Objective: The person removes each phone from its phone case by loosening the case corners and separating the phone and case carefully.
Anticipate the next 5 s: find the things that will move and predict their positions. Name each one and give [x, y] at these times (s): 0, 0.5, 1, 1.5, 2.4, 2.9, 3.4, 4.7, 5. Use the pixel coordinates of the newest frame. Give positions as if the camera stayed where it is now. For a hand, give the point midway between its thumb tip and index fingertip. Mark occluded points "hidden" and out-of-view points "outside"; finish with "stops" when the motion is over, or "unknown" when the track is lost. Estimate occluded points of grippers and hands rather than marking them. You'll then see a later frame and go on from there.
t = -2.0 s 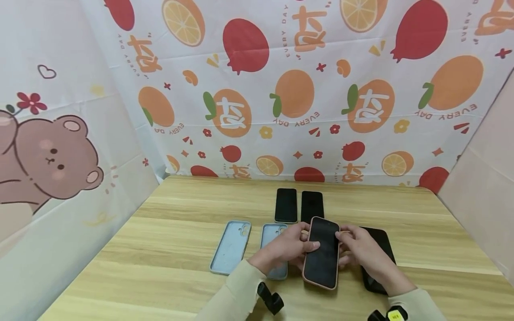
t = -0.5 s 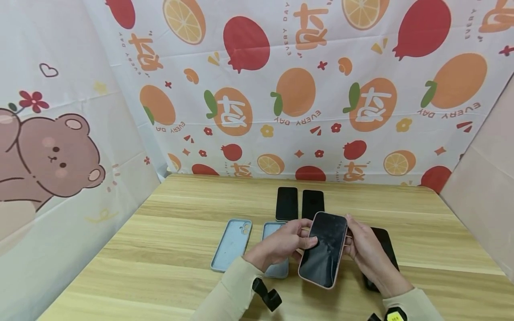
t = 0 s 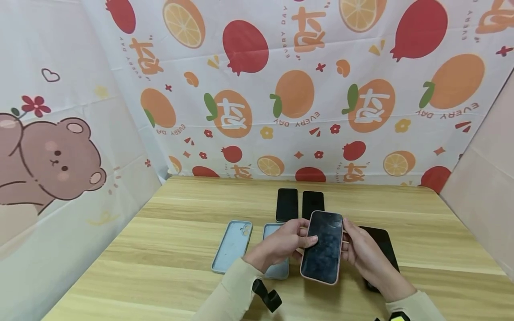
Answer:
dark blue smartphone: [323, 247] [320, 240] [319, 238] [319, 236] [319, 237] [319, 234] [320, 235] [335, 225] [342, 217]
pink phone case: [323, 249] [320, 242] [319, 240] [319, 237] [320, 238] [319, 237] [317, 239] [313, 235] [314, 240]
left hand: [305, 234] [301, 229] [298, 229] [299, 228] [299, 229] [300, 230] [296, 229] [292, 226] [290, 229]
right hand: [322, 222] [315, 243] [317, 252] [318, 249] [318, 248] [323, 239] [322, 242] [338, 231] [344, 222]

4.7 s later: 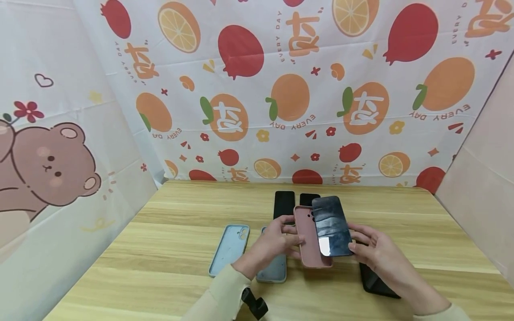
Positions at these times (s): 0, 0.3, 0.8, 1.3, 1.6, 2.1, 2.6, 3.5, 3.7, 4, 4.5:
dark blue smartphone: [332, 226] [339, 218] [344, 209] [340, 210] stops
pink phone case: [311, 237] [312, 243] [312, 256] [313, 260] stops
left hand: [289, 228] [287, 231] [291, 238] [294, 245] [292, 245] [291, 247] [291, 249] [302, 240] [312, 239] [328, 239] [347, 243]
right hand: [335, 233] [341, 224] [342, 213] [338, 213] [337, 214] [339, 217] [337, 215] [351, 221] [361, 227] [373, 232] [376, 239]

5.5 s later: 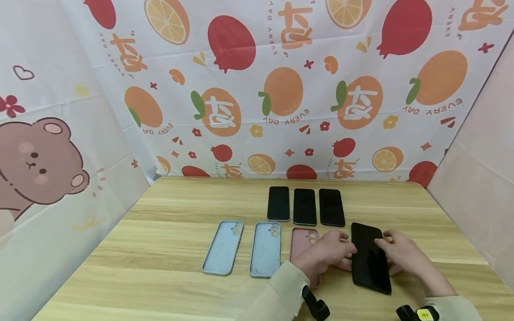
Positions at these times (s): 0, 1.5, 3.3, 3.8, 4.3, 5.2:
large black smartphone: [370, 257] [353, 256] [350, 253] [348, 251] [343, 246] [342, 245]
black phone case: [370, 259] [353, 258] [350, 255] [347, 253] [343, 248] [342, 247]
left hand: [343, 245] [339, 245] [331, 242] [330, 241] [323, 233] [321, 234]
right hand: [367, 238] [354, 227] unknown

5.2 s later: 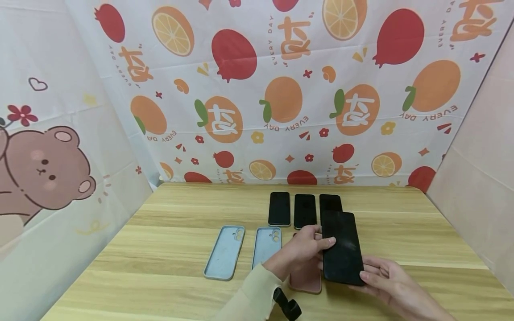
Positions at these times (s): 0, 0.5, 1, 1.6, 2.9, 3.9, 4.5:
large black smartphone: [342, 248] [342, 248] [344, 246] [343, 245] [345, 246] [358, 244] [364, 234]

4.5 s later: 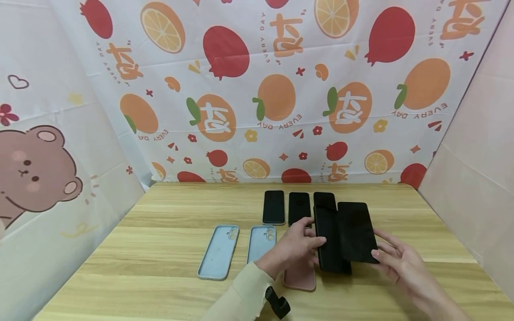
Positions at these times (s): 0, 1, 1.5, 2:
large black smartphone: [357, 232] [364, 220] [366, 222] hidden
black phone case: [331, 241] [341, 259] stops
left hand: [308, 229] [321, 247] [316, 254] unknown
right hand: [359, 241] [364, 226] [366, 228] unknown

